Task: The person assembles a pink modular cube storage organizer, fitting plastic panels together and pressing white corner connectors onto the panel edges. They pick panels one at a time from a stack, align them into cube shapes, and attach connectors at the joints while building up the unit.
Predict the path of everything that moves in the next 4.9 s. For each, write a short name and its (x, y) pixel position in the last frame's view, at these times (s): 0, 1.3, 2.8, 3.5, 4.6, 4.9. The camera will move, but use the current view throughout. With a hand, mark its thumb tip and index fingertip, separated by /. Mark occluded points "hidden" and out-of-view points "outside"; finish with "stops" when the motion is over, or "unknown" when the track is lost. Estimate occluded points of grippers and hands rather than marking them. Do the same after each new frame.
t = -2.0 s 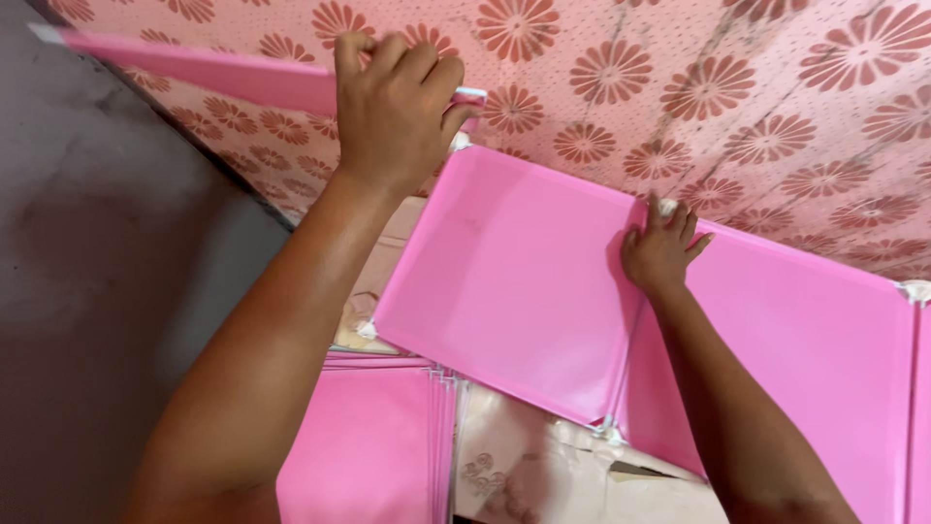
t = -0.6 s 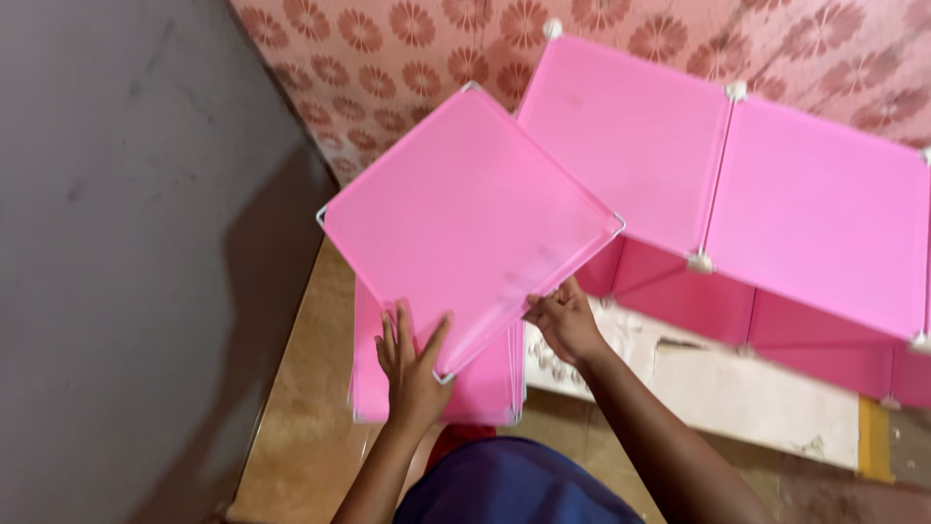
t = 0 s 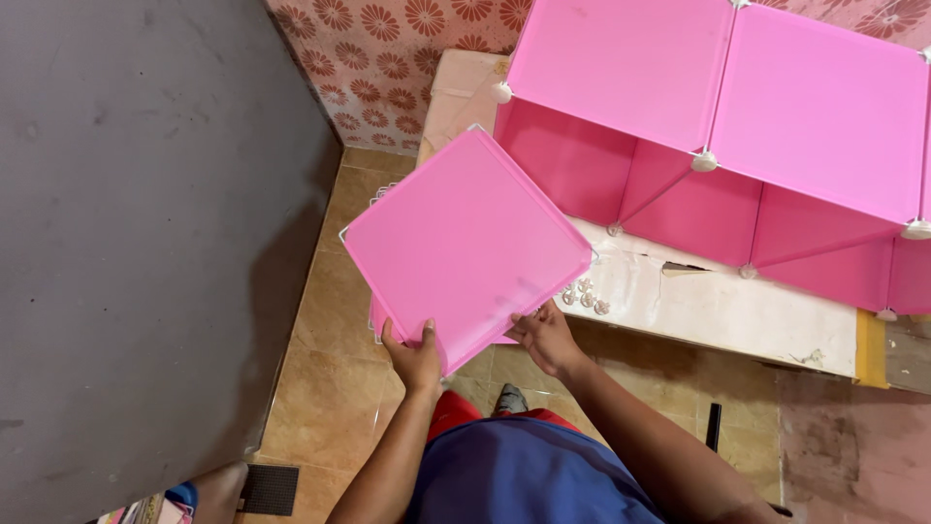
pink square plastic panel: (465, 247) (442, 275) stops
white round corner connector: (704, 162) (704, 162) (710, 156) (706, 160) (693, 189) (696, 191)
left hand: (430, 320)/(390, 317) (501, 329)/(492, 298) (710, 165)/(692, 197) (698, 180)/(683, 203) (676, 215)/(659, 209) (668, 228)/(659, 206)
right hand: (513, 315)/(516, 289) (576, 343)/(579, 330) (678, 178)/(678, 126) (681, 176)/(677, 124) (706, 200)/(701, 148) (680, 225)/(688, 201)

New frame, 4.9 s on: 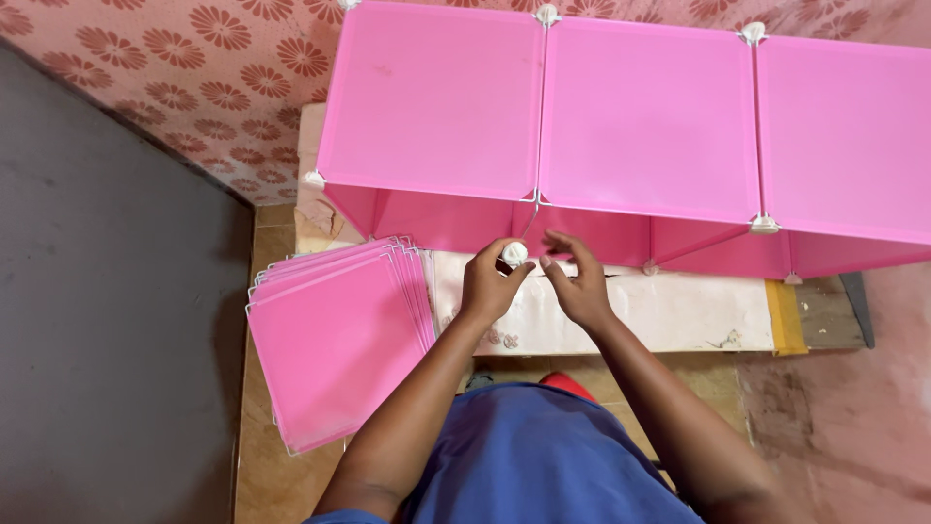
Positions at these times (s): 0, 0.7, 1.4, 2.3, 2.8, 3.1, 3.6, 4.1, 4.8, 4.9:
white round corner connector: (514, 253) (498, 309) (376, 359) (452, 326) (512, 327) (516, 315) stops
left hand: (533, 265)/(521, 244) (505, 324)/(485, 299) (390, 365)/(375, 346) (463, 353)/(454, 319) (525, 346)/(509, 315) (524, 337)/(504, 309) (471, 329)/(458, 310) (354, 204)/(315, 186) (353, 190)/(354, 191) (351, 187)/(356, 189)
right hand: (544, 261)/(548, 233) (506, 313)/(505, 302) (376, 360)/(375, 345) (452, 332)/(456, 317) (511, 333)/(513, 318) (526, 337)/(524, 310) (528, 323)/(521, 302) (391, 214)/(366, 176) (357, 181)/(341, 154) (355, 179)/(339, 152)

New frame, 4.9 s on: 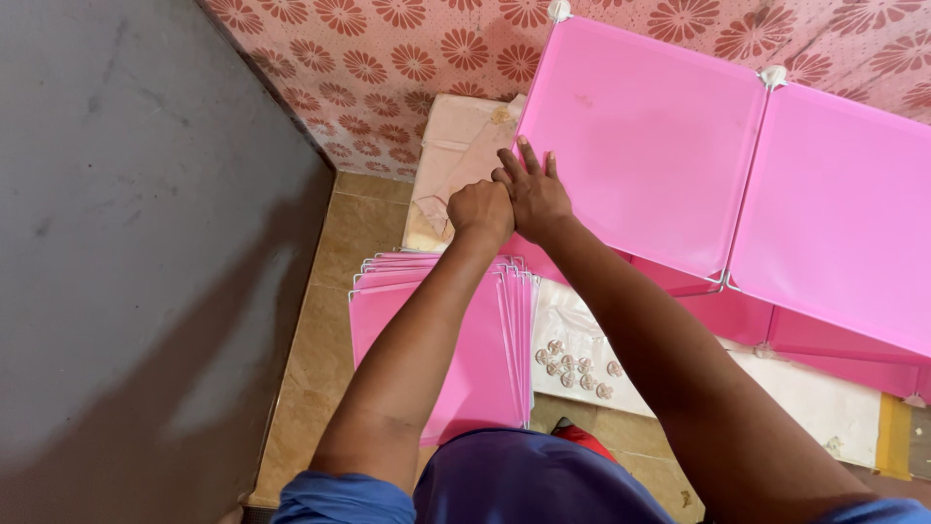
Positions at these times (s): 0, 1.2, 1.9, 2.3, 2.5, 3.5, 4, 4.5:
white round corner connector: hidden (548, 339) (625, 413) (632, 414) (632, 405) (621, 384) stops
left hand: (496, 204)/(496, 206) (551, 344)/(544, 326) (629, 421)/(619, 398) (630, 418)/(627, 393) (623, 411)/(613, 394) (639, 423)/(636, 396) (786, 401)/(810, 383) (852, 361)/outside
right hand: (505, 198)/(494, 166) (552, 337)/(540, 316) (614, 426)/(616, 402) (624, 422)/(629, 410) (625, 412)/(631, 403) (661, 424)/(656, 410) (816, 388)/(831, 376) (910, 338)/(877, 348)

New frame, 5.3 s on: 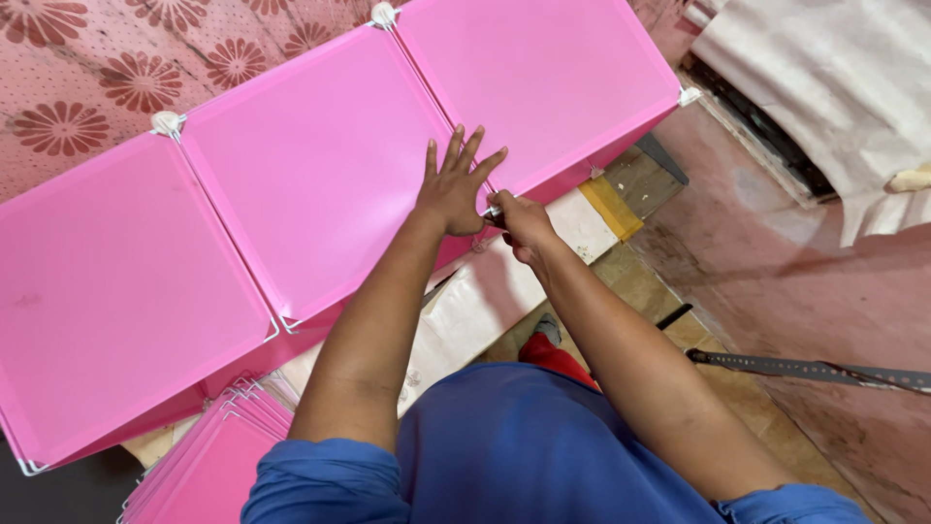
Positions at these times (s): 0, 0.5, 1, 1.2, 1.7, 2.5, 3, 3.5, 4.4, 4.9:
white round corner connector: (493, 213) (491, 212) (497, 202) (493, 204) (486, 202) (484, 201) (486, 199) (484, 196) (482, 254) (462, 323)
left hand: (489, 227)/(504, 150) (484, 225)/(505, 148) (522, 225)/(504, 229) (513, 196)/(510, 218) (499, 190)/(505, 213) (496, 191)/(500, 210) (498, 184)/(510, 209) (495, 180)/(499, 199) (494, 238)/(489, 254) (476, 305)/(468, 308)
right hand: (488, 189)/(485, 200) (485, 183)/(478, 197) (541, 204)/(538, 176) (531, 192)/(466, 153) (492, 190)/(443, 180) (495, 193)/(440, 179) (504, 185)/(444, 175) (488, 189)/(443, 169) (493, 174)/(441, 160) (490, 307)/(446, 302)

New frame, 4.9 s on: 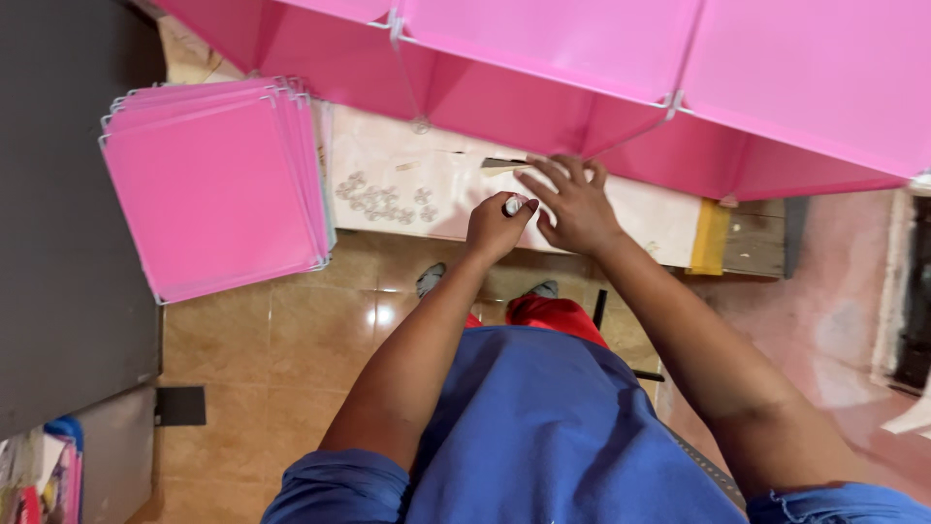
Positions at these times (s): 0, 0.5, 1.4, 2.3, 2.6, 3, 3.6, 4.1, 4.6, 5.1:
white round corner connector: (514, 205) (437, 227) (403, 222) (428, 216) stops
white round corner connector: (922, 182) (922, 182) (922, 182) (922, 182) (922, 182) (922, 182) (911, 196) (921, 194) (926, 195) (912, 224)
left hand: (538, 203)/(525, 202) (451, 229)/(444, 210) (410, 228)/(409, 207) (571, 234)/(584, 214) (746, 233)/(783, 214) (843, 210)/(905, 186) (819, 194)/(843, 184) (823, 192)/(845, 185) (828, 193)/(843, 187) (828, 201)/(843, 186)
right hand: (546, 215)/(518, 175) (445, 239)/(432, 212) (408, 210)/(401, 186) (601, 218)/(611, 198) (778, 231)/(809, 215) (856, 217)/(913, 204) (842, 193)/(833, 191) (841, 193)/(829, 194) (841, 195)/(831, 198) (822, 221)/(811, 231)

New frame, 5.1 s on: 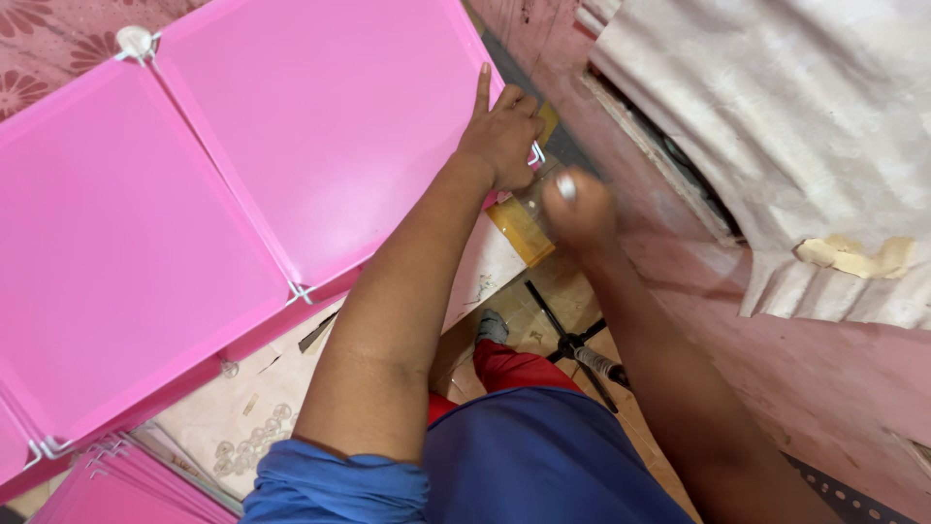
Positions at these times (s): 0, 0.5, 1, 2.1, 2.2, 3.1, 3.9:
white round corner connector: (566, 186) (547, 228) (441, 324) (267, 440) (264, 442) (270, 448) hidden
left hand: (530, 175)/(532, 150) (546, 156)/(559, 100) (449, 316)/(451, 287) (337, 422)/(323, 401) (333, 421)/(321, 401) (401, 298)/(400, 266) (461, 149)/(466, 115)
right hand: (545, 186)/(551, 193) (550, 217)/(537, 209) (457, 311)/(451, 292) (326, 415)/(312, 393) (324, 418)/(307, 393) (431, 243)/(428, 225) (531, 140)/(549, 161)

